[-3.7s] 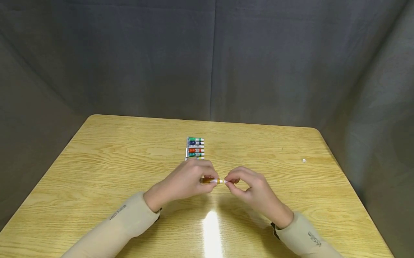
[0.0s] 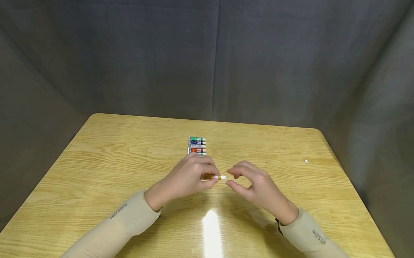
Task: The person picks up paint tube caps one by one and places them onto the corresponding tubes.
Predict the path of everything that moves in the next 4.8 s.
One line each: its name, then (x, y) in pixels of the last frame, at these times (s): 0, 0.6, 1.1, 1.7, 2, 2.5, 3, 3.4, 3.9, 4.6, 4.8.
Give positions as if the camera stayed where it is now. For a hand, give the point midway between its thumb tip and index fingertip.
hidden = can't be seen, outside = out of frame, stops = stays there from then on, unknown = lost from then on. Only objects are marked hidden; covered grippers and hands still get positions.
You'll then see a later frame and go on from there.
ochre paint tube: (211, 176) (213, 177) (212, 175) (213, 177) (213, 177) (213, 176) (215, 171) (218, 171) (207, 167) (197, 162) (197, 163)
small white cap: (223, 177) (225, 178) (225, 177) (224, 178) (224, 178) (225, 177) (227, 171) (226, 170) (218, 167) (207, 163) (206, 163)
left hand: (218, 175) (220, 175) (219, 174) (220, 176) (219, 176) (221, 175) (220, 169) (218, 168) (213, 166) (203, 162) (203, 163)
right hand: (227, 176) (226, 176) (227, 174) (225, 176) (224, 176) (226, 176) (227, 170) (226, 171) (232, 168) (271, 154) (282, 152)

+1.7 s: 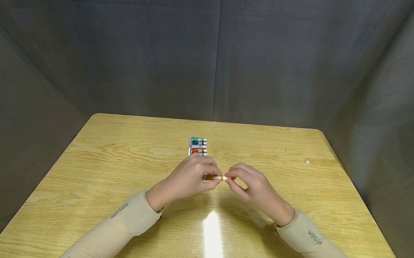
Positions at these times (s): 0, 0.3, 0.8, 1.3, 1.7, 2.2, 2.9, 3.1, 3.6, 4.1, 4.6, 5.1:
ochre paint tube: (213, 177) (213, 177) (214, 176) (216, 172) (218, 171) (208, 167) (198, 162) stops
small white cap: (225, 178) (225, 178) (226, 178) (227, 172) (227, 170) (219, 167) (208, 163) stops
small white cap: (307, 162) (307, 162) (307, 162) (307, 162) (307, 162) (307, 162) (307, 162) (307, 162) (307, 162) (307, 162) (305, 163) (298, 163)
left hand: (220, 176) (220, 176) (222, 176) (221, 169) (219, 168) (213, 166) (203, 162) stops
right hand: (225, 176) (225, 176) (226, 176) (227, 171) (227, 171) (233, 169) (272, 154) (283, 153) (302, 155) (304, 160) (299, 161) (293, 160)

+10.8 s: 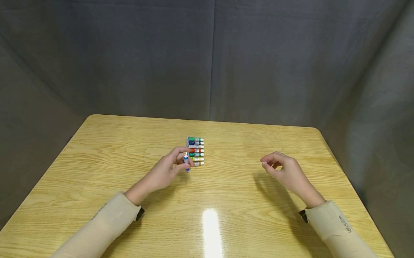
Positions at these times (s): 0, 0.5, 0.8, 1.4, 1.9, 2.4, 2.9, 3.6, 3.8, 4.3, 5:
blue paint tube: (186, 161) (191, 161) (194, 162) (199, 161) (206, 163) (208, 164) stops
small white cap: (265, 163) (261, 162) (258, 162) (241, 163) (228, 165) (223, 167) (221, 167) (221, 166) (220, 166) (221, 167) (219, 166)
left hand: (192, 155) (194, 163) (199, 164) (207, 160) (213, 162) (214, 164) stops
right hand: (259, 162) (256, 160) (255, 160) (239, 162) (228, 164) (222, 166) stops

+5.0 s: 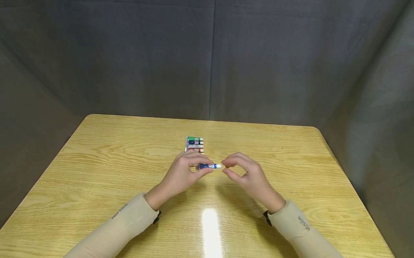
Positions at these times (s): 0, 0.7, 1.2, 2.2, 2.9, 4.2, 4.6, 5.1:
blue paint tube: (207, 166) (208, 167) (208, 170) (208, 171) (208, 172) (197, 166) (195, 168) (196, 169)
small white cap: (219, 166) (220, 167) (220, 170) (220, 171) (221, 172) (207, 167) (203, 169) (203, 169)
left hand: (214, 166) (215, 168) (216, 170) (216, 171) (216, 171) (204, 166) (202, 168) (202, 170)
right hand: (223, 166) (222, 167) (221, 170) (221, 170) (220, 170) (228, 159) (234, 156) (241, 153)

